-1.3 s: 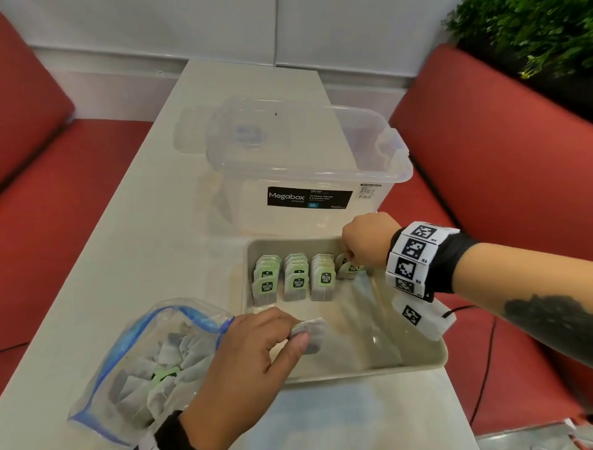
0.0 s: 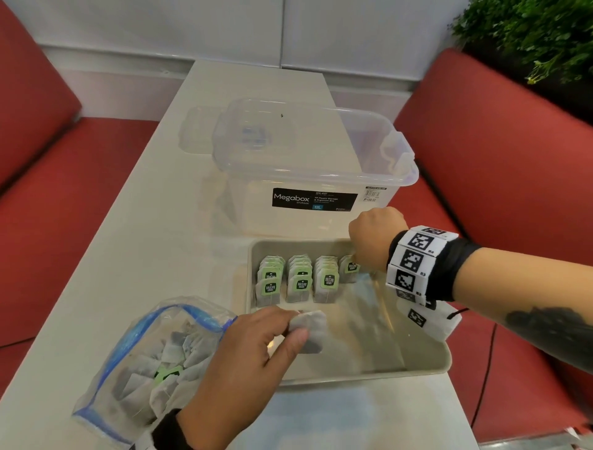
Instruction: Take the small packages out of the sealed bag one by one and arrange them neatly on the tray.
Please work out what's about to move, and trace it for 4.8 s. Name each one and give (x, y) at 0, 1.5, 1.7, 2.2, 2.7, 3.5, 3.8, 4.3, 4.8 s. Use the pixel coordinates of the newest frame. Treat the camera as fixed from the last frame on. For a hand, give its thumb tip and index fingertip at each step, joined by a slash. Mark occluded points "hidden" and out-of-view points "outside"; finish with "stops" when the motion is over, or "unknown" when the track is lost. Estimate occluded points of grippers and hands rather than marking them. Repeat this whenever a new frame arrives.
tea bag with green tag: (309, 331) (326, 295) (338, 294) (367, 272) (351, 276) (349, 274) (348, 275) (351, 279) (351, 279)
clear zip bag with blue seal: (153, 371) (153, 371) (153, 371) (153, 371) (153, 371) (153, 371) (153, 371) (155, 386) (124, 410)
left hand: (312, 332)/(323, 335) (327, 294)/(331, 280) (331, 303)/(317, 264) (296, 374)/(301, 338) (292, 376)/(291, 340) (294, 360)/(291, 338) (238, 328)/(253, 321) (125, 395)/(136, 346) (114, 424)/(123, 346)
right hand: (360, 244)/(368, 245) (313, 272)/(320, 269) (328, 273)/(329, 268) (369, 257)/(367, 259) (357, 257)/(357, 258) (362, 253)/(362, 255) (349, 252)/(361, 251) (170, 336)/(157, 346) (156, 376)/(165, 356)

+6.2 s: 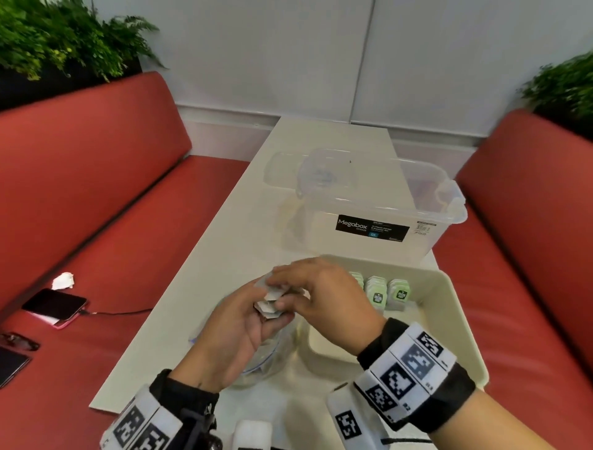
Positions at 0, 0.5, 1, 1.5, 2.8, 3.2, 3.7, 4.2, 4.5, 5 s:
tea bag with green tag: (273, 292) (330, 265) (361, 258) (378, 272) (398, 298) (399, 297) (408, 278) hidden hidden hidden
tea bag with green tag: (270, 302) (319, 293) (349, 300) (367, 306) (357, 319) (357, 317) (349, 295) (374, 276) (373, 280) (383, 288)
tea bag with green tag: (267, 309) (316, 300) (346, 307) (363, 313) (355, 328) (355, 326) (331, 297) (353, 314) (354, 316) (373, 315)
left hand: (273, 289)/(296, 279) (316, 291)/(317, 270) (340, 301)/(367, 278) (359, 306)/(390, 280) (350, 326)/(374, 312) (349, 323)/(368, 298) (341, 296)/(342, 274) (357, 321)/(375, 307) (356, 319)/(380, 304) (374, 321)/(404, 292)
right hand: (273, 301)/(262, 280) (326, 256)/(320, 255) (363, 254)/(360, 253) (375, 268)/(375, 268) (408, 282)/(406, 285) (408, 278)/(409, 280) (352, 326)/(349, 297) (376, 290)/(371, 259) (374, 289)/(375, 262) (385, 278)/(379, 276)

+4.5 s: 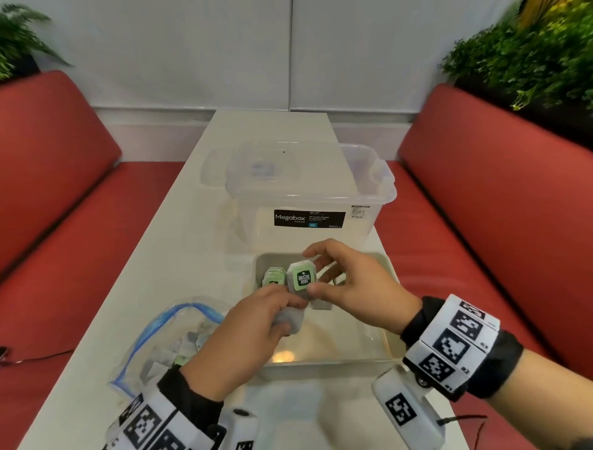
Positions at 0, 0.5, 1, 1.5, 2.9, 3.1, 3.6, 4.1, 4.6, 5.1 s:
tea bag with green tag: (301, 278) (313, 284) (349, 279) (345, 294) (343, 282) stops
tea bag with green tag: (290, 318) (307, 314) (298, 313) (300, 323) (300, 322) (306, 325) (326, 320) (321, 299) (372, 264) (368, 272)
left hand: (293, 320)/(314, 301) (310, 319)/(333, 285) (302, 321)/(315, 288) (306, 331)/(323, 305) (306, 334)/(298, 256) (314, 334)/(305, 256) (325, 313)/(330, 287) (331, 299)/(329, 297) (297, 323)/(305, 299) (280, 360)/(293, 318)
right hand: (305, 287)/(302, 259) (317, 272)/(311, 271) (356, 266)/(352, 267) (347, 277)/(346, 280) (288, 312)/(284, 295) (306, 305)/(300, 309) (325, 292)/(324, 294) (320, 286)/(321, 284) (375, 254)/(375, 248) (374, 255)/(372, 259)

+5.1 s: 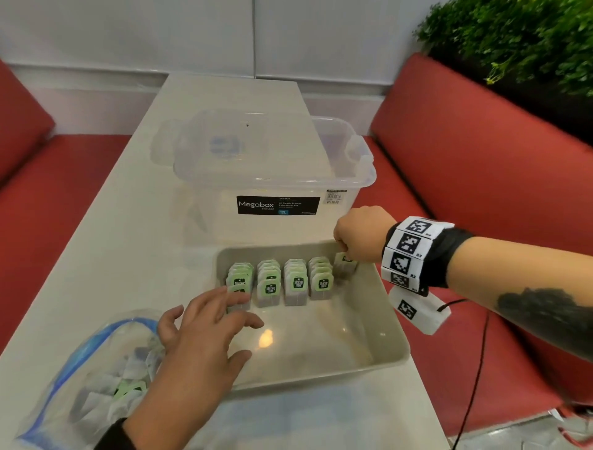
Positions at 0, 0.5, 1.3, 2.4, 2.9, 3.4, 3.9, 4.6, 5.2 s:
clear zip bag with blue seal: (100, 382) (100, 382) (100, 382) (100, 382) (100, 382) (100, 382) (100, 382) (91, 418) (88, 406)
left hand: (248, 374)/(261, 328) (252, 371)/(261, 322) (254, 373)/(261, 327) (256, 377)/(263, 330) (257, 374)/(264, 328) (247, 353)/(254, 325) (84, 410)/(105, 375) (83, 448)/(78, 366) (76, 423)/(68, 349)
right hand: (352, 246)/(349, 249) (343, 245)/(346, 247) (347, 238)/(351, 239) (343, 247)/(348, 243) (344, 246)/(348, 242) (344, 255)/(349, 240) (196, 295)/(199, 286) (124, 405)/(135, 383) (112, 365)/(105, 365)

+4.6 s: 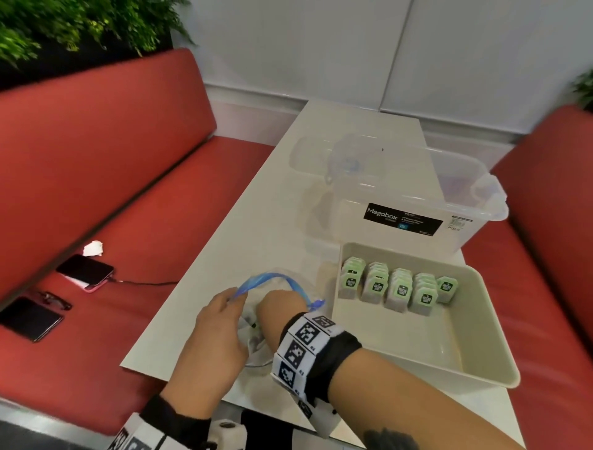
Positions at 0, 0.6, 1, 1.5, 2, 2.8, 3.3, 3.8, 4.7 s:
tea bag with green tag: hidden hidden (278, 286) (295, 263) (322, 255) (348, 259) (373, 249) (384, 271) (422, 269)
bunch of white tea bags: hidden hidden (274, 294) (285, 284) (309, 276) (337, 288) (343, 286) (352, 289) (366, 301)
tea bag with green tag: hidden hidden (262, 282) (270, 264) (289, 259) (243, 303) stops
clear zip bag with blue seal: (262, 317) (264, 309) (269, 317) (270, 297) stops
left hand: (241, 340)/(249, 286) (242, 322)/(246, 273) (236, 292)/(246, 261) (285, 273)/(280, 248) (306, 265)/(312, 247) (340, 273)/(343, 241) (344, 274)/(354, 250) (353, 278)/(371, 255) (368, 297)/(384, 283)
right hand: (266, 326)/(269, 316) (273, 292)/(266, 291) (275, 280)/(277, 266) (291, 261)/(297, 254) (338, 237)/(335, 230) (364, 252)/(347, 248) (364, 254)/(366, 225) (375, 267)/(367, 248) (424, 256)/(424, 256)

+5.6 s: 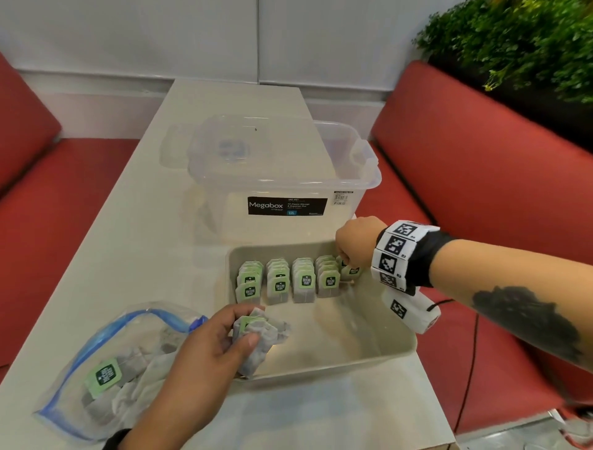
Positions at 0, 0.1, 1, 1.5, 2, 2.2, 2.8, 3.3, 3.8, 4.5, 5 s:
tea bag with green tag: (275, 331) (274, 331) (280, 332) (276, 330) (274, 310) (285, 302) (295, 274) (306, 274) (307, 279) (352, 276) (349, 279)
bunch of white tea bags: (255, 341) (254, 341) (258, 342) (254, 339) (252, 323) (262, 316) (259, 315) (282, 341) (295, 341) (280, 336) (282, 334)
left hand: (254, 336)/(265, 314) (254, 337)/(265, 317) (258, 337)/(268, 316) (254, 336)/(263, 316) (249, 318)/(256, 297) (259, 309)/(265, 286) (257, 304)/(253, 273) (282, 332)/(289, 296) (296, 334)/(315, 299) (281, 331)/(293, 297) (285, 330)/(294, 293)
right hand: (351, 257)/(353, 256) (351, 258)/(353, 259) (349, 256)/(352, 256) (349, 258)/(351, 258) (344, 264)/(339, 262) (286, 269)/(284, 266) (308, 271)/(303, 267) (302, 259)/(310, 263) (311, 271)/(309, 265) (358, 263)/(352, 265) (352, 262)/(352, 261)

